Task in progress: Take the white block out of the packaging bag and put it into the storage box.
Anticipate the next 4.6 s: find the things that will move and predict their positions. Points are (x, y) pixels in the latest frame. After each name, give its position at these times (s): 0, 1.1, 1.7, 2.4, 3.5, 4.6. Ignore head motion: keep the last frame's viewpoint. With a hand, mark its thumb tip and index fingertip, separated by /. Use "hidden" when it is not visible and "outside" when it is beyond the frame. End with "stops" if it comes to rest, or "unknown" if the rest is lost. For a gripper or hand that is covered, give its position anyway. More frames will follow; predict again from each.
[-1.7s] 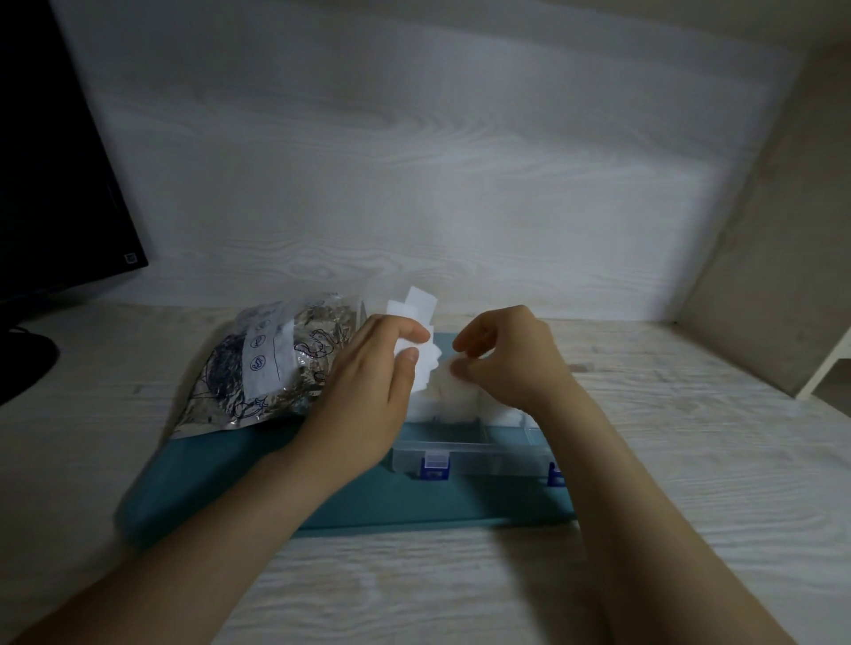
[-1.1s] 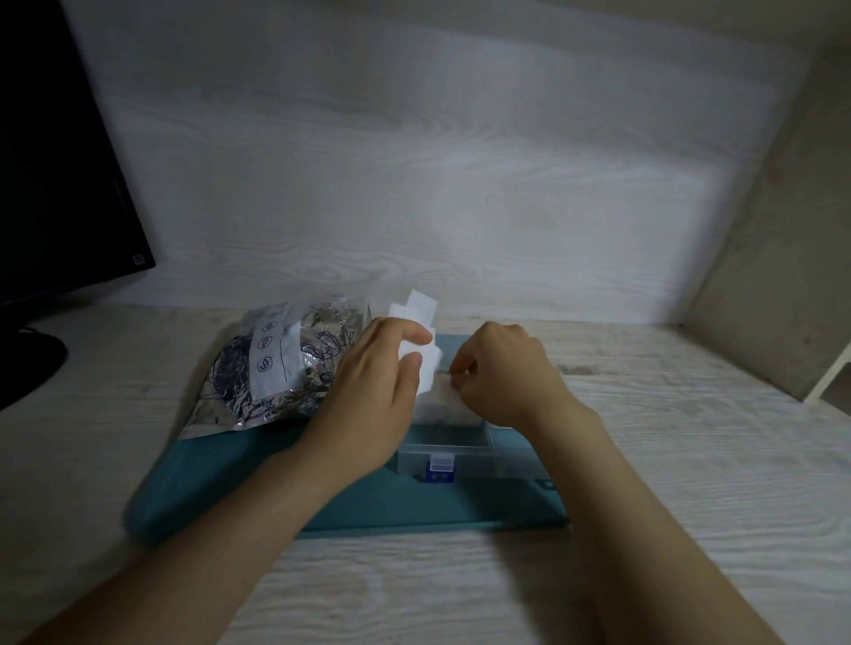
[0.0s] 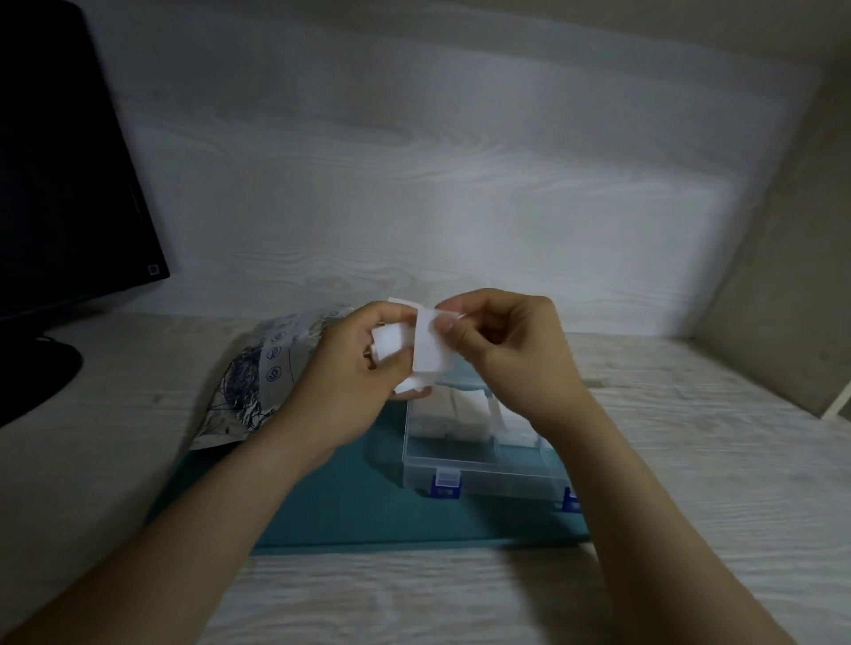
bunch of white pads: (414, 344) (412, 372) (409, 340) (404, 331) (411, 333) (398, 327)
left hand: (414, 353)/(426, 321) (402, 367)/(443, 341) (416, 358)/(415, 310) (396, 340)/(405, 288) (407, 320)/(419, 288) (407, 335)/(409, 289)
right hand: (448, 316)/(440, 314) (414, 356)/(412, 348) (422, 352)/(414, 344) (448, 333)/(439, 335) (429, 343)/(433, 341) (434, 320)/(429, 320)

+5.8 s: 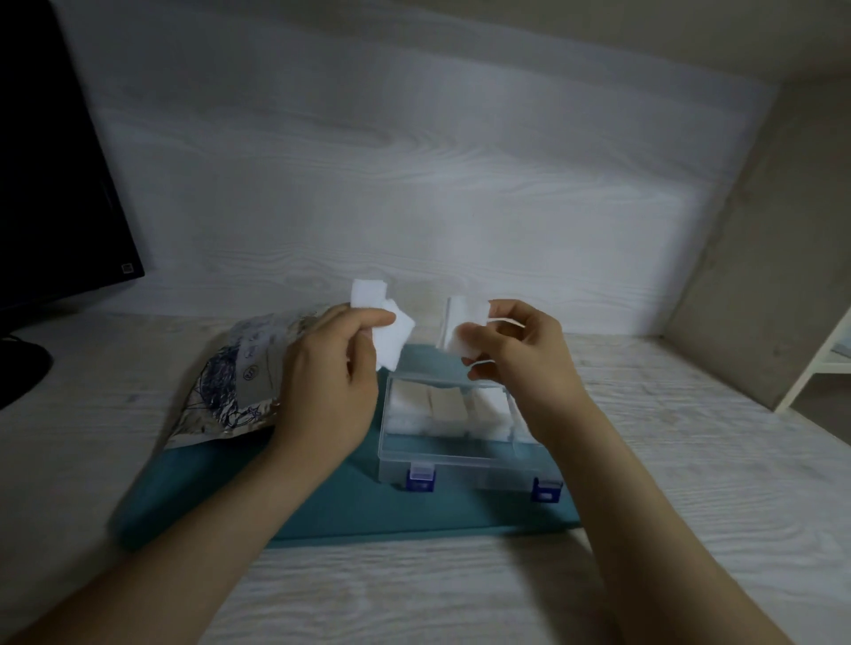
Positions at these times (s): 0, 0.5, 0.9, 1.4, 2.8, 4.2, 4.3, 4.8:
bunch of white pads: (383, 323) (418, 352) (413, 351) (411, 353) (429, 347) (437, 377) (438, 377) (429, 379)
small stack of white pads: (465, 326) (473, 386) (451, 406) (444, 415) (453, 415) stops
left hand: (360, 331)/(389, 320) (413, 385)/(430, 341) (408, 385)/(424, 339) (404, 387)/(418, 342) (418, 363)/(423, 318) (417, 363)/(443, 350) (429, 377)/(449, 354) (424, 389)/(416, 337)
right hand: (467, 332)/(479, 322) (483, 365)/(470, 364) (457, 387)/(446, 377) (466, 385)/(440, 391) (483, 341)/(484, 343) (451, 354)/(453, 347) (452, 352)/(455, 336) (493, 333)/(488, 326)

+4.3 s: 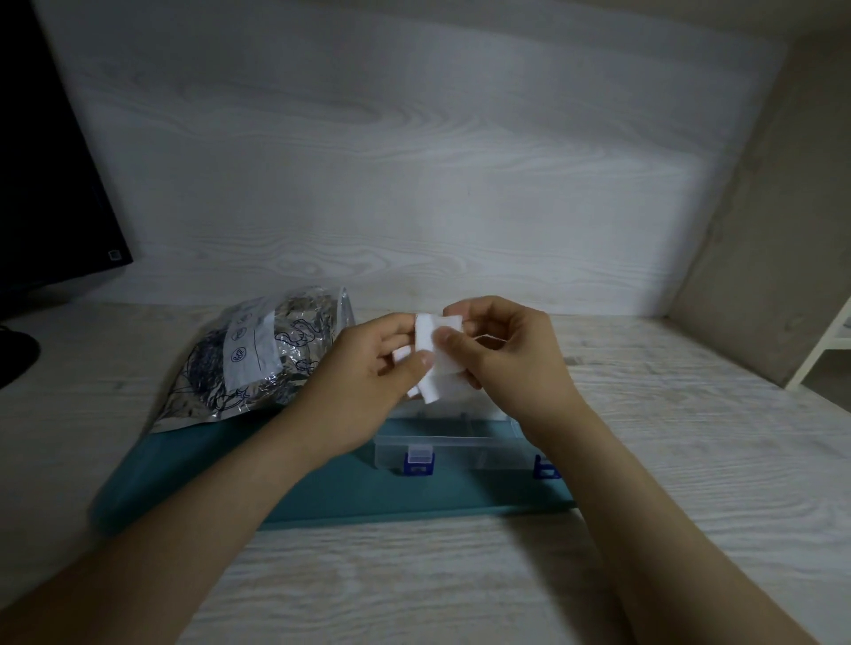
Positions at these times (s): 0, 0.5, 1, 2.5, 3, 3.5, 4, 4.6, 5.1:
bunch of white pads: (431, 355) (422, 359) (416, 335) (418, 342) (433, 378) (402, 418) (396, 433) (392, 427) (392, 427)
left hand: (421, 355)/(442, 331) (417, 368)/(408, 315) (410, 351)/(415, 301) (408, 349)/(416, 292) (355, 348)/(399, 310) (368, 373)/(402, 367) (346, 379)/(398, 377) (360, 322)/(299, 302) (284, 309)/(291, 287)
right hand: (445, 329)/(449, 313) (487, 309)/(482, 302) (446, 332)/(443, 323) (436, 332)/(437, 313) (433, 363)/(431, 340) (404, 393)/(405, 399) (398, 400)/(429, 437) (405, 380)/(382, 375) (361, 338)/(356, 322)

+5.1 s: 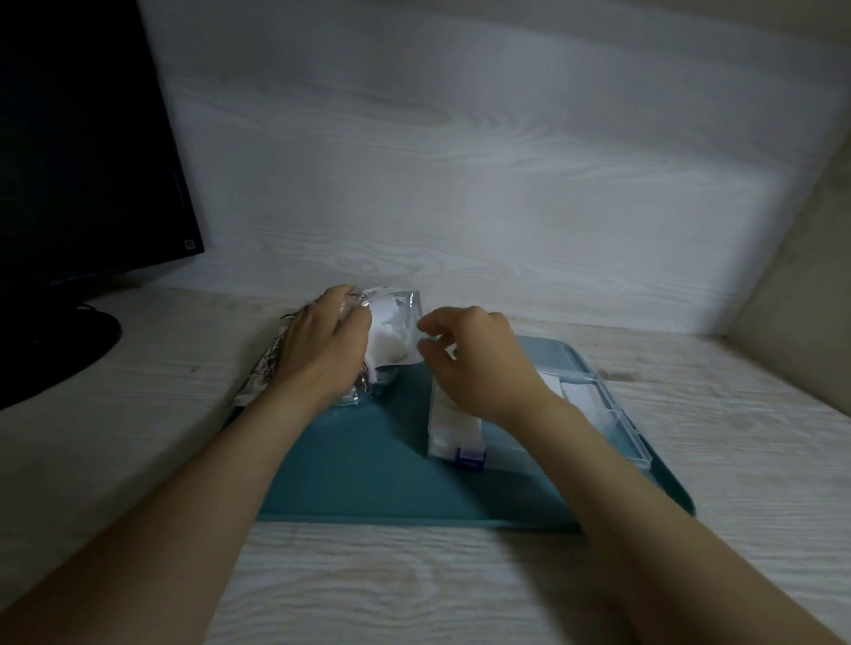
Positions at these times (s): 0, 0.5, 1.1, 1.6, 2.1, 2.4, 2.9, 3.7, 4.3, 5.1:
silver foil packaging bag: (343, 343) (345, 358) (349, 354) (381, 327) (339, 348) stops
stack of white pads: hidden hidden (393, 324) (453, 295) (454, 305) (427, 294) (440, 302) (454, 320) (438, 295) (456, 307)
left hand: (359, 307)/(360, 285) (349, 307)/(357, 298) (338, 299)/(349, 289) (398, 305)/(390, 286) (440, 307)/(444, 308) (413, 299)/(421, 295) (425, 309)/(413, 285) (443, 316)/(457, 329) (428, 298)/(435, 313) (423, 303)/(447, 320)
right hand: (428, 340)/(421, 324) (366, 360)/(384, 326) (420, 316)/(410, 300) (462, 310)/(459, 298) (454, 319)/(461, 295) (460, 323)/(475, 278) (473, 302)/(495, 256) (455, 306)/(470, 278) (457, 294)/(474, 280) (475, 294)/(471, 285)

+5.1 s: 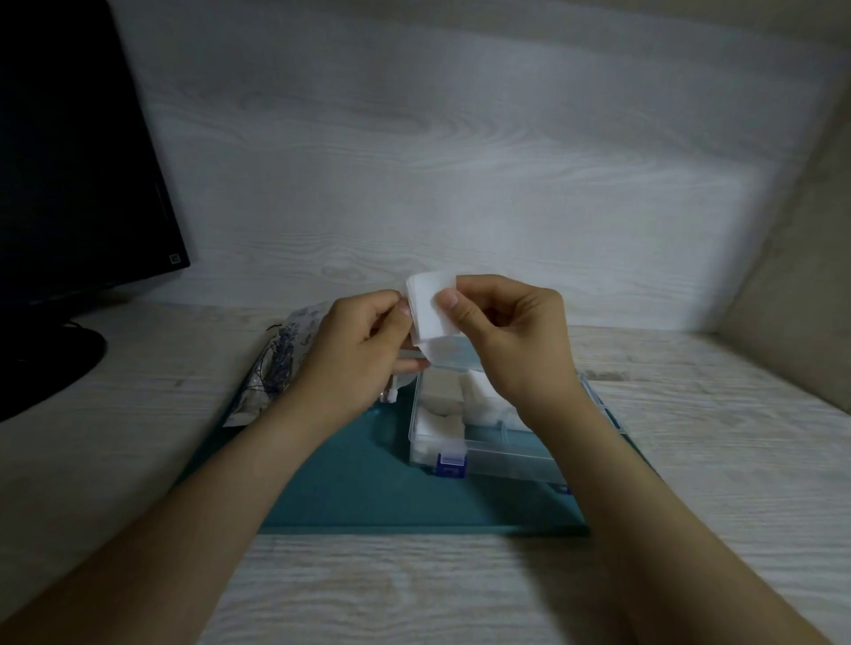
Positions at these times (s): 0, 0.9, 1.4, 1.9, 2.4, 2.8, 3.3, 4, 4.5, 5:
stack of white pads: (433, 313) (425, 307) (431, 319) (469, 291) (444, 306) (440, 307) (426, 317) (423, 325) (439, 316) (556, 364)
left hand: (401, 309)/(425, 326) (418, 308)/(441, 315) (412, 309)/(437, 302) (394, 305)/(402, 328) (415, 308)/(440, 325) (430, 342)/(443, 316) (419, 307)/(443, 309) (422, 339)/(451, 321) (435, 336)/(444, 298) (516, 424)/(520, 388)
right hand: (451, 298)/(447, 290) (441, 304)/(419, 283) (452, 315)/(434, 312) (478, 291)/(475, 274) (459, 297)/(460, 289) (477, 287)/(472, 284) (445, 306)/(452, 281) (401, 363)/(421, 306) (463, 306)/(445, 290) (561, 331)/(550, 336)

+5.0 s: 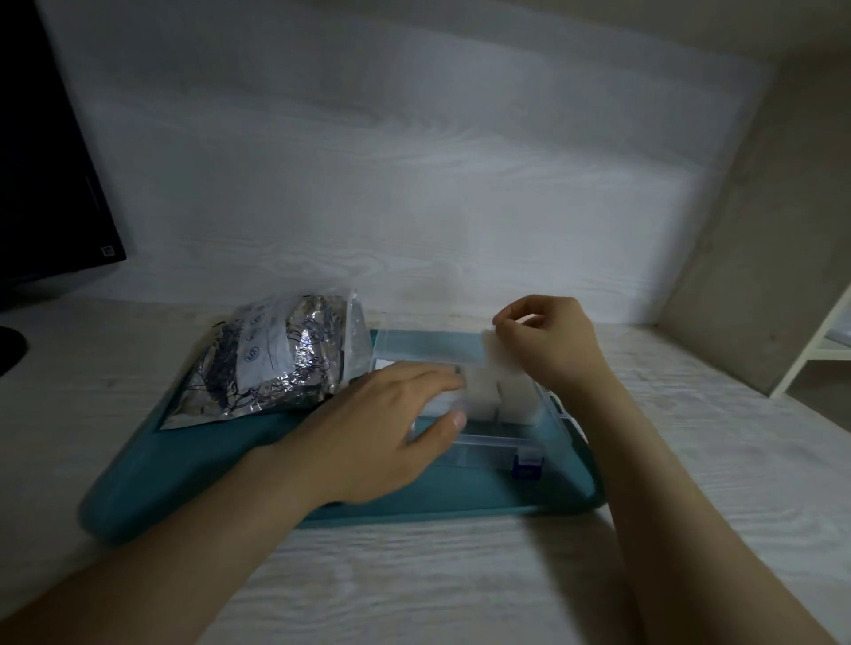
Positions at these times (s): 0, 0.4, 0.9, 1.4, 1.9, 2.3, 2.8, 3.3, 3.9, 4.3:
silver foil packaging bag: (270, 358) (270, 358) (270, 358) (270, 358) (270, 358) (284, 329) (278, 349) (287, 357) (282, 346) (305, 329)
stack of white pads: (501, 354) (519, 395) (506, 405) (509, 400) (513, 395) stops
loose bunch of white pads: hidden hidden hidden hidden hidden hidden hidden hidden (318, 316) (381, 259)
left hand: (460, 412)/(466, 377) (470, 420)/(461, 387) (469, 421)/(457, 388) (471, 422)/(456, 395) (372, 329)/(351, 284) (324, 323)/(300, 319) (273, 306)/(288, 320) (259, 303)/(272, 323) (261, 292)/(255, 274) (317, 283)/(314, 263)
right hand: (507, 322)/(497, 327) (522, 366)/(510, 360) (493, 371)/(490, 384) (479, 370)/(469, 393) (473, 343)/(448, 344) (387, 336)/(367, 326) (285, 358)/(315, 314) (298, 342)/(284, 315) (340, 312)/(332, 329) (388, 287)/(383, 279)

